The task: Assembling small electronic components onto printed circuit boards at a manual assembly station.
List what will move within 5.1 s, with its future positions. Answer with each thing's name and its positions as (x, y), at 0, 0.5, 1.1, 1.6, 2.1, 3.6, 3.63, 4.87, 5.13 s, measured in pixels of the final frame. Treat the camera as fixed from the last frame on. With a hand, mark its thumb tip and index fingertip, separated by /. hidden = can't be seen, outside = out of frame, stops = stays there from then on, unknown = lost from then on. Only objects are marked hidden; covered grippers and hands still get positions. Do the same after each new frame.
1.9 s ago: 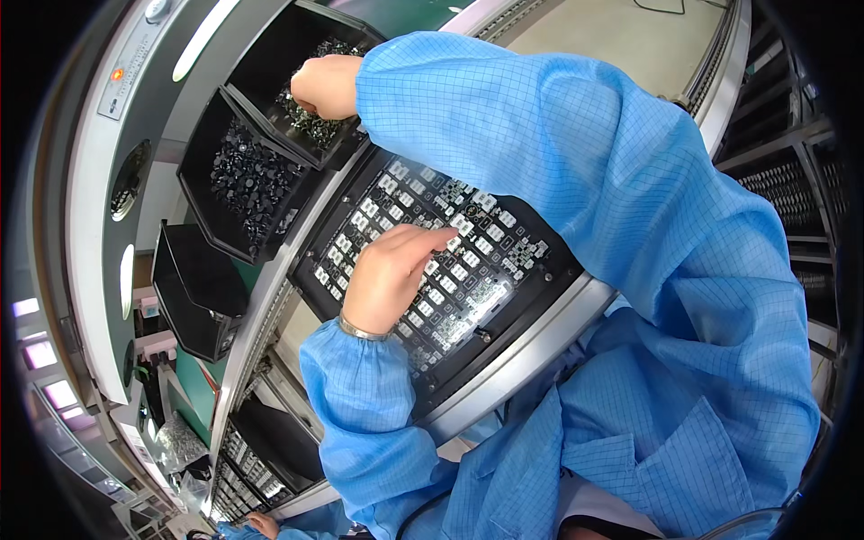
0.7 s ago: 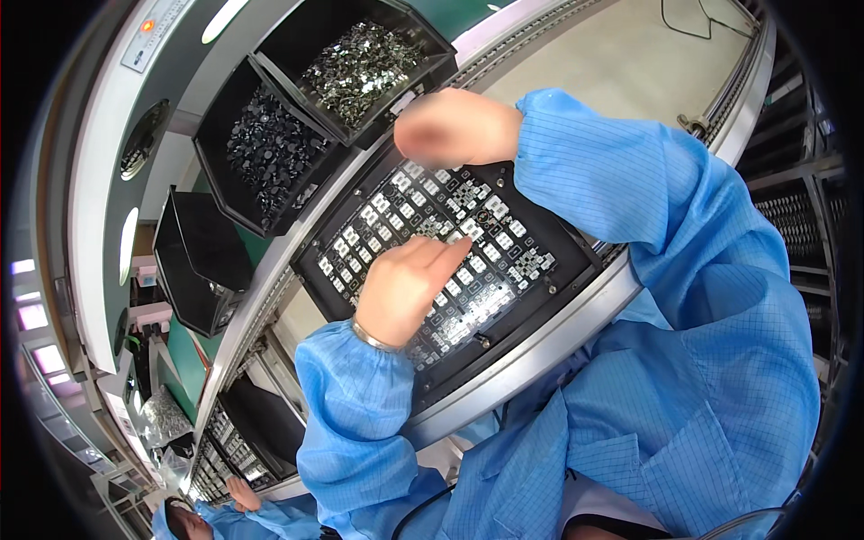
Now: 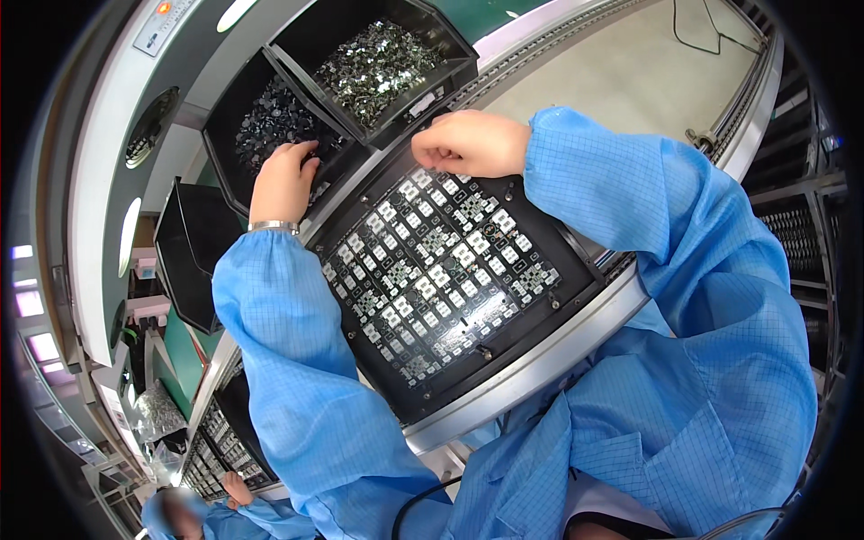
left hand: (314, 160)/(315, 144) (315, 155)/(309, 148) (325, 151)/(318, 147) (333, 137)/(326, 132) (339, 122)/(331, 123) (407, 292)/(410, 285) (399, 291)/(405, 286) (436, 276)/(434, 266) (459, 257)/(461, 237)
right hand: (439, 163)/(435, 160) (439, 159)/(430, 157) (390, 92)/(392, 90) (391, 80)/(386, 83) (394, 74)/(393, 75) (418, 53)/(410, 54) (418, 53)/(409, 55) (429, 47)/(416, 52) (436, 45)/(422, 50)

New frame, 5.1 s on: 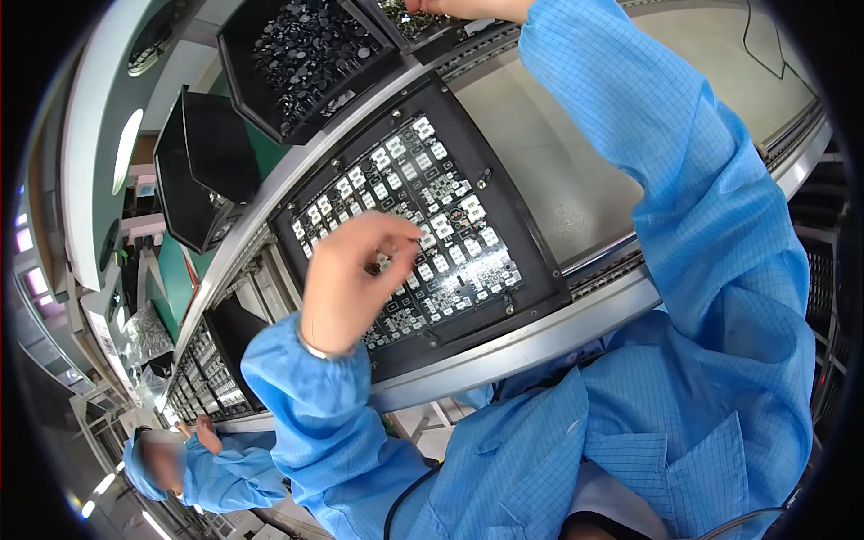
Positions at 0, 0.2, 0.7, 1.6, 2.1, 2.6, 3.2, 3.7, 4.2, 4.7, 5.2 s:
black carrier tray with circuit boards: (406, 235) (406, 235) (406, 235) (406, 235) (406, 235) (406, 235) (406, 235) (384, 246) (420, 234) (412, 240) (412, 240)
left hand: (408, 249)/(412, 229) (466, 262)/(467, 224) (478, 221)/(486, 193) (373, 157)/(378, 145) (380, 161)/(391, 130) (380, 164)/(396, 134) (383, 164)/(398, 149) (331, 79)/(333, 68) (289, 114)/(288, 109) (243, 139)/(241, 134) (349, 198)/(348, 177)
right hand: (438, 2)/(422, 7) (437, 4)/(419, 8) (444, 4)/(422, 7) (447, 5)/(427, 8) (444, 10)/(424, 11) (449, 9)/(428, 10) outside (501, 266)/(477, 277) (565, 232)/(527, 231) (491, 210)/(452, 186) (488, 217)/(456, 195)

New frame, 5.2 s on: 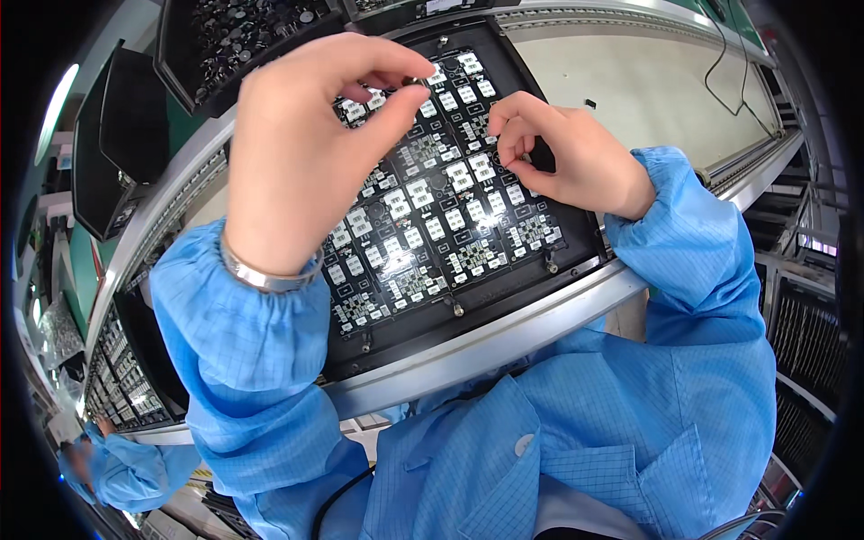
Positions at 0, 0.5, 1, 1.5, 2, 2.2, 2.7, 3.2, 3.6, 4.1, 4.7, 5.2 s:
black carrier tray with circuit boards: (414, 189) (414, 189) (414, 189) (414, 189) (396, 186) (413, 185) (457, 147) (463, 154) (457, 155) (450, 151) (409, 186) (409, 186)
handful of silver connectors: hidden hidden hidden hidden hidden hidden hidden hidden (116, 144) (94, 154) (275, 247) (373, 303)
left hand: (406, 93)/(417, 65) (432, 120)/(456, 97) (477, 167)/(498, 158) (481, 162)/(529, 139) (436, 157)/(512, 128) (172, 107)/(172, 58) (157, 138)/(140, 122) (130, 137)/(123, 138) (96, 161)/(112, 128) (86, 155)/(85, 153) (247, 215)/(258, 229) (363, 267)/(376, 280)
right hand: (521, 166)/(500, 134) (518, 171)/(501, 146) (545, 120)/(524, 82) (550, 120)/(526, 83) (550, 153)/(541, 142) (557, 189)/(556, 178) (569, 121)/(591, 135) (563, 117)/(586, 138) (556, 117)/(578, 139) (546, 117)/(570, 138) (556, 96)/(532, 70) (384, 271)/(357, 245)

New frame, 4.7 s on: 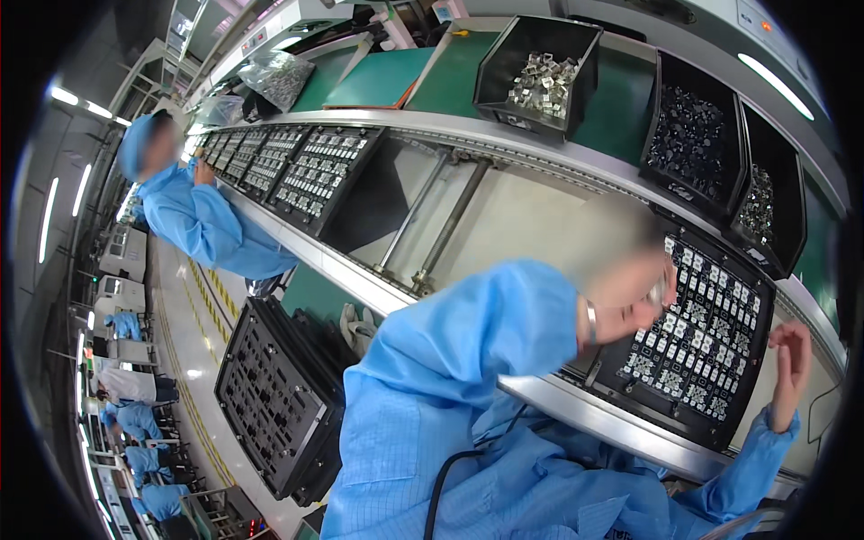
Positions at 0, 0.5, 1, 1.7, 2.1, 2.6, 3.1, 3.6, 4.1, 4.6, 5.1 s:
handful of silver connectors: (659, 292) (664, 366) (611, 279) (598, 293) (600, 297) (599, 308) (599, 305) (601, 298) (605, 296) (606, 299) (607, 303)
silver metal connector: hidden hidden hidden (698, 293) (678, 255) (660, 245) stops
silver metal connector: hidden hidden hidden hidden hidden hidden hidden hidden hidden (632, 271) (658, 301)
left hand: (662, 262)/(665, 276) (683, 346)/(679, 357) (611, 260)/(613, 272) (605, 271)/(614, 287) (606, 274)/(610, 292) (607, 283)/(606, 301) (605, 280)/(605, 298) (605, 272)/(607, 291) (602, 268)/(613, 293) (584, 249)/(595, 261) (609, 281)/(613, 291)
right hand: (777, 348)/(777, 329) (689, 357)/(696, 335) (715, 347)/(729, 339) (700, 301)/(700, 287) (680, 251)/(677, 243) (666, 253)/(658, 223) (664, 255)/(657, 223) (658, 255)/(653, 231) (603, 298)/(604, 272) (651, 279)/(636, 267) (661, 320)/(659, 295)

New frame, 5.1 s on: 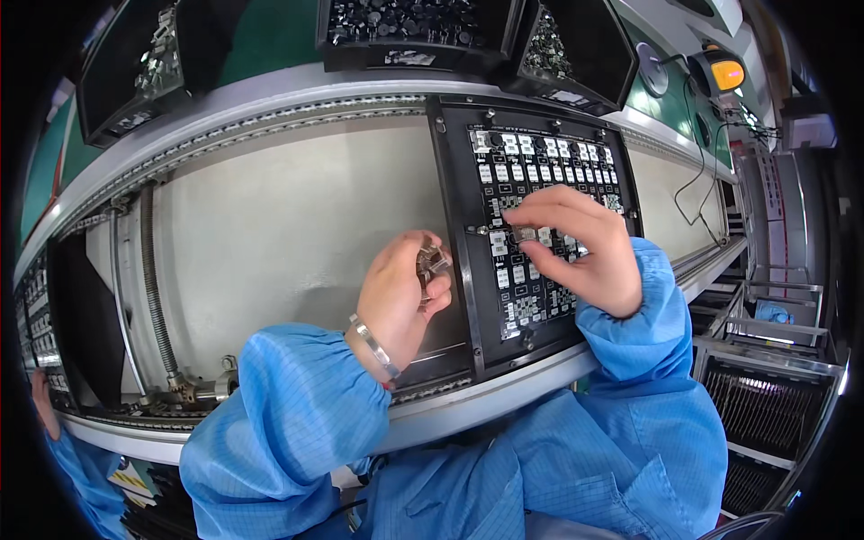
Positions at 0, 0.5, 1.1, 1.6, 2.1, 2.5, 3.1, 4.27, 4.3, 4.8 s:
handful of silver connectors: (431, 263) (408, 257) (431, 250) (428, 242) (395, 244) (394, 245) (408, 244) (430, 237) (434, 235) (494, 253)
silver metal connector: (524, 235) (500, 246) hidden hidden (488, 251) stops
left hand: (416, 232)/(430, 242) (397, 228)/(413, 235) (424, 227)/(439, 232) (419, 218)/(432, 226) (394, 210)/(409, 221) (393, 210)/(407, 219) (403, 212)/(420, 220) (422, 203)/(437, 212) (425, 201)/(441, 210) (489, 199)/(507, 230)
right hand: (531, 250)/(514, 220) (511, 257)/(491, 217) (506, 264)/(492, 227) (513, 265)/(509, 229) (676, 279)/(685, 221) (679, 257)/(678, 202) (706, 218)/(696, 166) (736, 203)/(720, 169) (738, 201)/(722, 167) (747, 165)/(719, 130)

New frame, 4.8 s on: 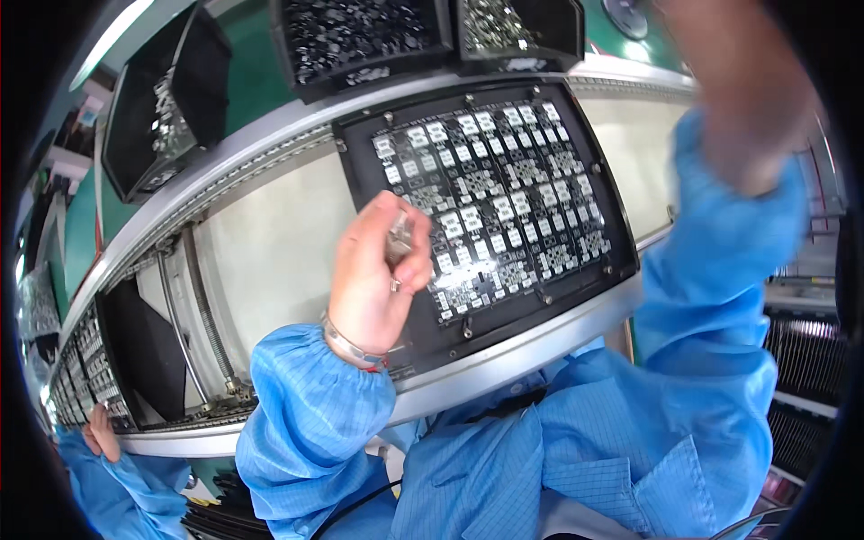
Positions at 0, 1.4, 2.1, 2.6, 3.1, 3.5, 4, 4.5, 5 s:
handful of silver connectors: (398, 240) (393, 218) (388, 220) (379, 218) (368, 217) (366, 227) (365, 213) stops
silver metal connector: hidden (471, 115) (456, 118) (443, 119) (431, 120) (426, 120) (408, 121) stops
silver metal connector: hidden hidden hidden hidden hidden (376, 196) (399, 197) (413, 197) (422, 194)
left hand: (381, 194)/(409, 216) (378, 182)/(398, 195) (374, 190)/(393, 197) (368, 189)/(383, 197) (353, 189)/(372, 197) (357, 192)/(367, 184) (388, 199)/(385, 186) (405, 200)/(395, 198) (406, 197)/(394, 200)
right hand: (610, 41)/(538, 19) (478, 112)/(468, 108) (464, 123)/(446, 102) (453, 122)/(433, 105) (442, 125)/(420, 106) (440, 120)/(419, 102) (411, 219)/(386, 186) (425, 216)/(405, 184) (435, 211)/(417, 176)

